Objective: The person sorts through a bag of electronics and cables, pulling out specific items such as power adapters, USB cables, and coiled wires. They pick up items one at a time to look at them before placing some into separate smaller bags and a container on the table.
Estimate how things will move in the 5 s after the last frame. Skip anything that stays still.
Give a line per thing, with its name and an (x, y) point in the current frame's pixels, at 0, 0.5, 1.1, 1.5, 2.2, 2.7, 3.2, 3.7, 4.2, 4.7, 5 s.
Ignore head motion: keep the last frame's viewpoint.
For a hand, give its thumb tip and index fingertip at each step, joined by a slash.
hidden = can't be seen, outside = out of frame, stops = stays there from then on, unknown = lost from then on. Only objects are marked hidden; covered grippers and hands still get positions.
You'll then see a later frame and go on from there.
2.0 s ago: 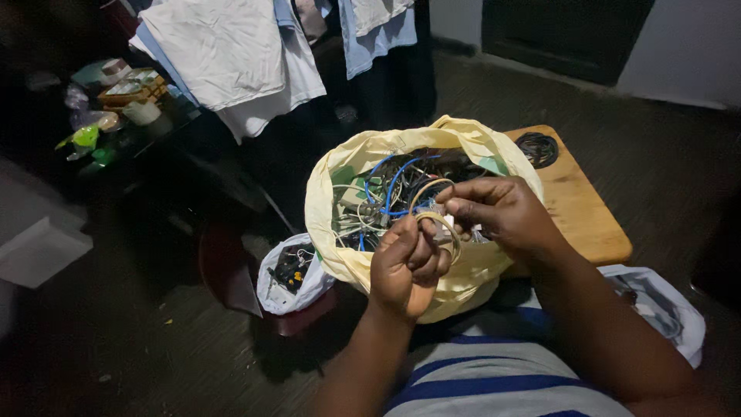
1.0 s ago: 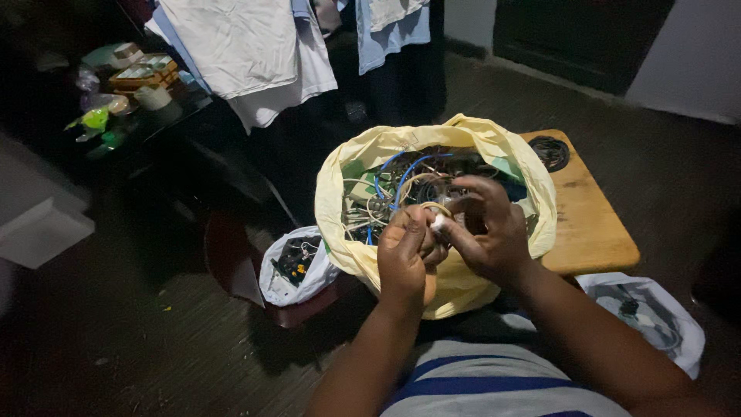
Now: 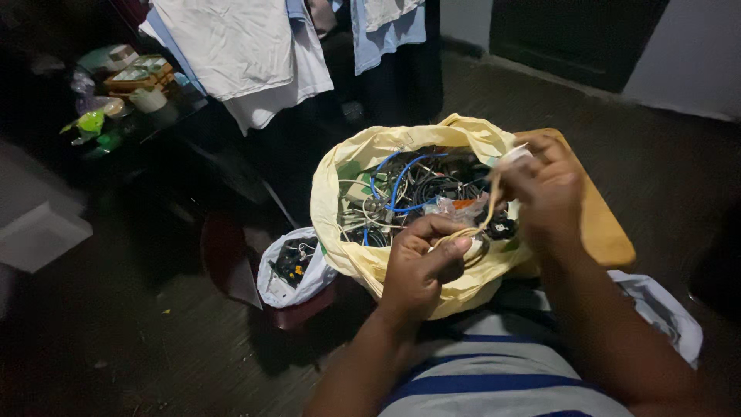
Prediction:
beige USB cable: (472, 235) (444, 216) (452, 225) (425, 215) (420, 210) (450, 213) (459, 257) (425, 235) (438, 235) (444, 221) (446, 225)
left hand: (464, 242)/(465, 236) (415, 217)/(423, 211) (429, 219)/(438, 216) (403, 216)/(409, 209) (403, 214)/(406, 209) (424, 221)/(433, 202) (464, 256)/(469, 233) (419, 220)/(422, 210) (418, 227)/(420, 204) (430, 222)/(434, 205) (427, 227)/(431, 197)
right hand: (506, 165)/(515, 149) (466, 231)/(447, 219) (456, 217)/(433, 204) (436, 260)/(422, 191) (435, 239)/(425, 225) (520, 180)/(509, 194) (491, 202)/(485, 204) (453, 235)/(444, 228) (455, 237)/(443, 234) (459, 228)/(450, 176) (463, 239)/(449, 173)

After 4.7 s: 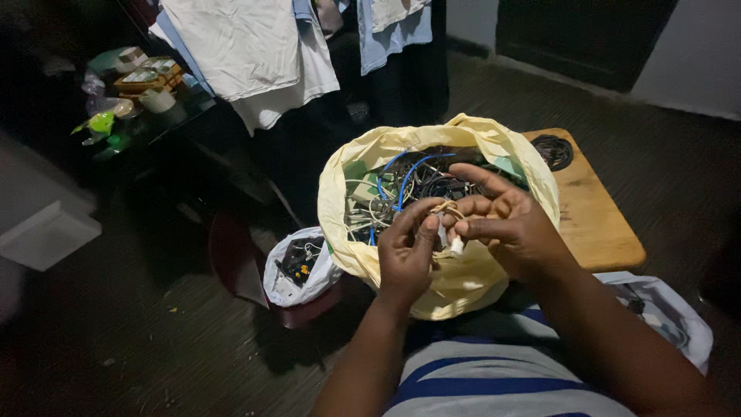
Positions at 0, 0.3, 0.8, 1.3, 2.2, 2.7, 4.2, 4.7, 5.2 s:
beige USB cable: (447, 218) (450, 222) (440, 225) (446, 227) (436, 226) (451, 244) outside hidden hidden
left hand: (433, 219)/(438, 202) (430, 224)/(434, 193) (430, 218)/(426, 202) (441, 224)/(437, 213) (431, 223)/(427, 215) (446, 231)/(449, 214) (718, 324)/(706, 290) (661, 275)/(650, 252) (474, 188)/(475, 182)
right hand: (462, 225)/(453, 173) (467, 236)/(453, 170) (446, 228)/(442, 205) (457, 200)/(459, 174) (447, 237)/(442, 205) (454, 238)/(448, 223) outside (703, 257)/(726, 239) (597, 152)/(599, 119)

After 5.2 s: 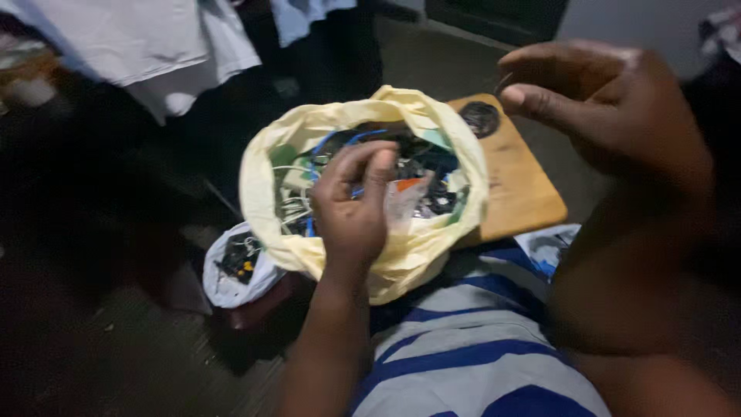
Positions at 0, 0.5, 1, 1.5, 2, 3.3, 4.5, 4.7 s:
clear plastic pouch with orange stripes: (406, 199) (379, 189) (379, 130) (372, 172) (378, 166) (400, 178) (352, 153) (355, 155)
left hand: (391, 159)/(394, 152) (386, 200)/(355, 172) (323, 176)/(332, 162) (353, 185)/(360, 198) (330, 184)/(342, 178) (327, 183)/(349, 195) (284, 186)/(305, 193) (281, 189)/(302, 193)
right hand: (508, 109)/(509, 73) (407, 180)/(399, 163) (430, 123)/(425, 122) (411, 156)/(399, 121) (431, 145)/(424, 141) (440, 130)/(451, 123) (432, 156)/(428, 155) (440, 146)/(436, 143)

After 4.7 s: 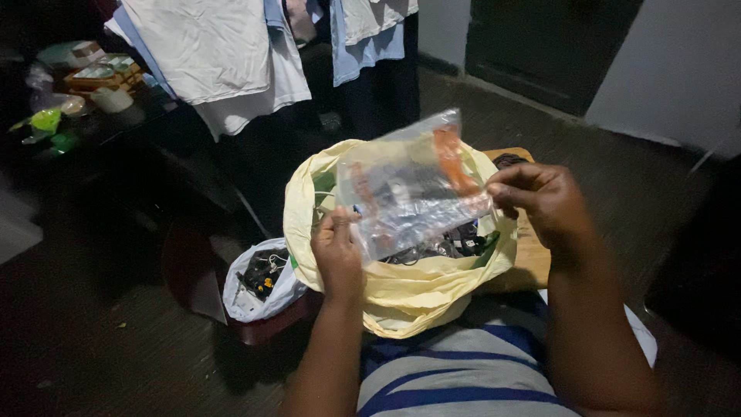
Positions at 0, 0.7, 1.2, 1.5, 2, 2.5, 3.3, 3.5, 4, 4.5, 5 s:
clear plastic pouch with orange stripes: (413, 188) (445, 206) (440, 215) (415, 203) (408, 188) (409, 198) (420, 203) (427, 194) (416, 190) (381, 222) (349, 210)
left hand: (338, 209)/(356, 216) (367, 211)/(379, 225) (365, 223)/(365, 214) (354, 216)/(350, 209) (308, 224)/(342, 172) (361, 220)/(349, 194) (334, 228)/(356, 195) (357, 222)/(358, 192) (363, 211)/(371, 211) (329, 208)/(343, 209) (320, 217)/(299, 204)
right hand: (493, 190)/(489, 187) (496, 171)/(489, 171) (516, 180)/(513, 185) (495, 233)/(481, 243) (460, 259)/(431, 224) (469, 269)/(437, 240) (476, 192)/(475, 183) (483, 187)/(482, 182) (479, 188)/(478, 188) (459, 204)/(461, 163) (458, 206)/(461, 183)

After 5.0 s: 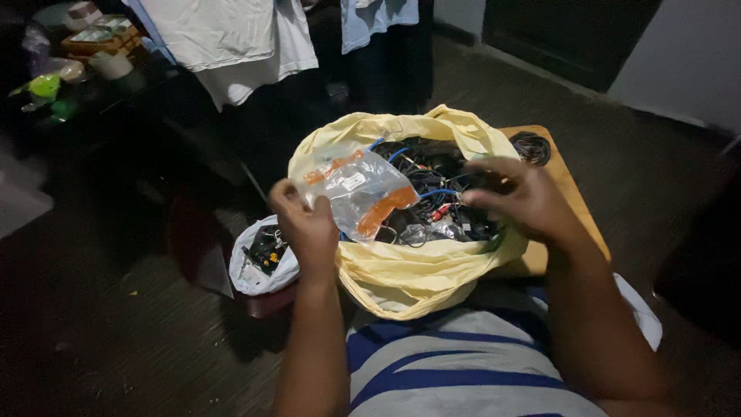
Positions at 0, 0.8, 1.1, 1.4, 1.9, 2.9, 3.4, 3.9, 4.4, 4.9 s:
clear plastic pouch with orange stripes: (353, 189) (339, 186) (332, 184) (335, 182) (344, 190) (349, 185) stops
short blue cable: (434, 193) (434, 193) (430, 196) (456, 190) (489, 136) (393, 210) (430, 228) (419, 216) (433, 211) (432, 209)
left hand: (323, 195)/(301, 181) (359, 205)/(356, 196) (348, 207)/(346, 192) (371, 200)/(367, 179) (388, 223)/(383, 196) (400, 208)/(407, 194) (426, 233)/(440, 222) (401, 230)/(435, 237) (400, 218)/(423, 237) (399, 211)/(423, 237)
right hand: (468, 188)/(473, 164) (527, 168)/(530, 159) (449, 212)/(430, 181) (460, 202)/(450, 187) (547, 155)/(547, 151) (438, 257)/(414, 236) (456, 227)/(466, 217) (441, 213)/(438, 196) (459, 198)/(452, 191) (450, 198)/(445, 188)

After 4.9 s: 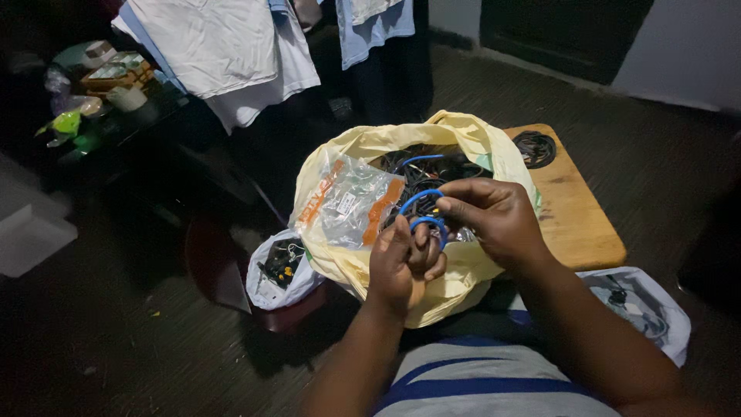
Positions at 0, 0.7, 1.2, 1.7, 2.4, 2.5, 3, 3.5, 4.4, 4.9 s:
short blue cable: (424, 214) (404, 216) (396, 211) (398, 214) (409, 223) (414, 222) (437, 232) (422, 237) (448, 234) (451, 233)
left hand: (393, 219)/(419, 243) (353, 210)/(398, 229) (360, 207)/(396, 224) (377, 213)/(391, 219) (386, 210)/(400, 224) (390, 210)/(405, 219) (419, 218)/(409, 248) (397, 211)/(423, 231) (437, 252)/(441, 254) (436, 252)/(443, 253)
right hand: (442, 203)/(436, 193) (436, 257)/(414, 215) (412, 237)/(410, 210) (416, 233)/(411, 211) (427, 223)/(431, 219) (449, 209)/(449, 207) (453, 186)/(450, 179) (434, 227)/(425, 209) (469, 224)/(457, 210) (475, 206)/(456, 212)

